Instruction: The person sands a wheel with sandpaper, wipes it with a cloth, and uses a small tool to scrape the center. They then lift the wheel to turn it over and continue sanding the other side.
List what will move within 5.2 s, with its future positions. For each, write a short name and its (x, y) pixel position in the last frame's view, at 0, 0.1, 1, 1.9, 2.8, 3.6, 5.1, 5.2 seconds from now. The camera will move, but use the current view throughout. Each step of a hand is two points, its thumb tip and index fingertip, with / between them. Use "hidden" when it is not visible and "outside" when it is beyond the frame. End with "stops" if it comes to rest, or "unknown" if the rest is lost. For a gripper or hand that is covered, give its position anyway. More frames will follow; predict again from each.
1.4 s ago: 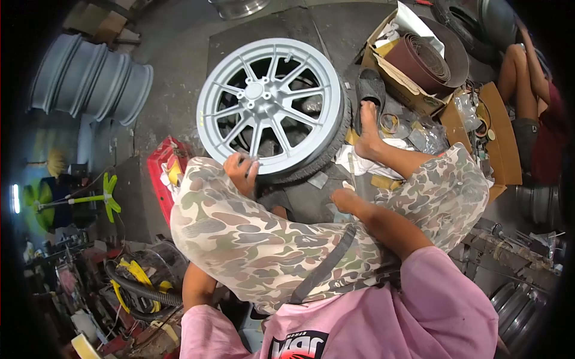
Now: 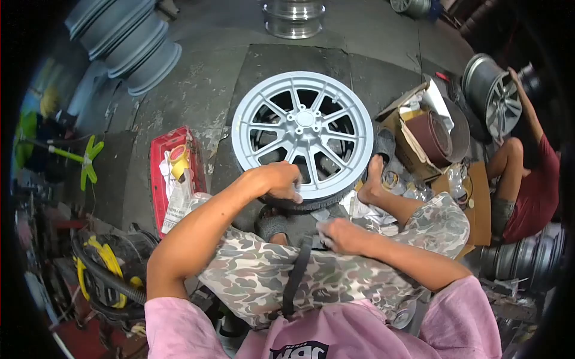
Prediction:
small gray sandpaper piece: (323, 237) (335, 210) (357, 167) (321, 115) (335, 113) (322, 108) (325, 127) (325, 118)
left hand: (298, 201)/(293, 185) (306, 202)/(306, 186) (338, 156)/(335, 160) (331, 238)/(324, 231) (327, 226)/(323, 221) (325, 230)/(322, 223) (321, 230)/(318, 226) (322, 231)/(319, 227)
right hand: (327, 238)/(324, 232) (331, 218)/(333, 213) (367, 161)/(335, 167) (315, 120)/(314, 108) (335, 104)/(330, 107) (312, 107)/(324, 111) (316, 122)/(322, 132) (318, 118)/(323, 128)

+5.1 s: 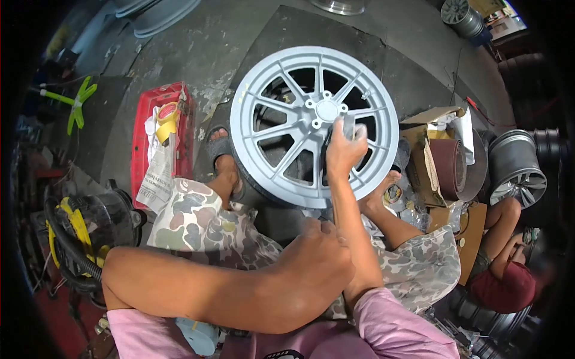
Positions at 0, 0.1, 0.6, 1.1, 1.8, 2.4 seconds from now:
small gray sandpaper piece: (349, 127) (352, 117) (347, 138) (363, 134) (330, 127) (326, 129)
right hand: (340, 118)/(343, 132) (343, 114)/(346, 128) (343, 122)/(343, 133) (357, 129)/(358, 127) (335, 141)/(322, 121) (324, 149)/(316, 124)

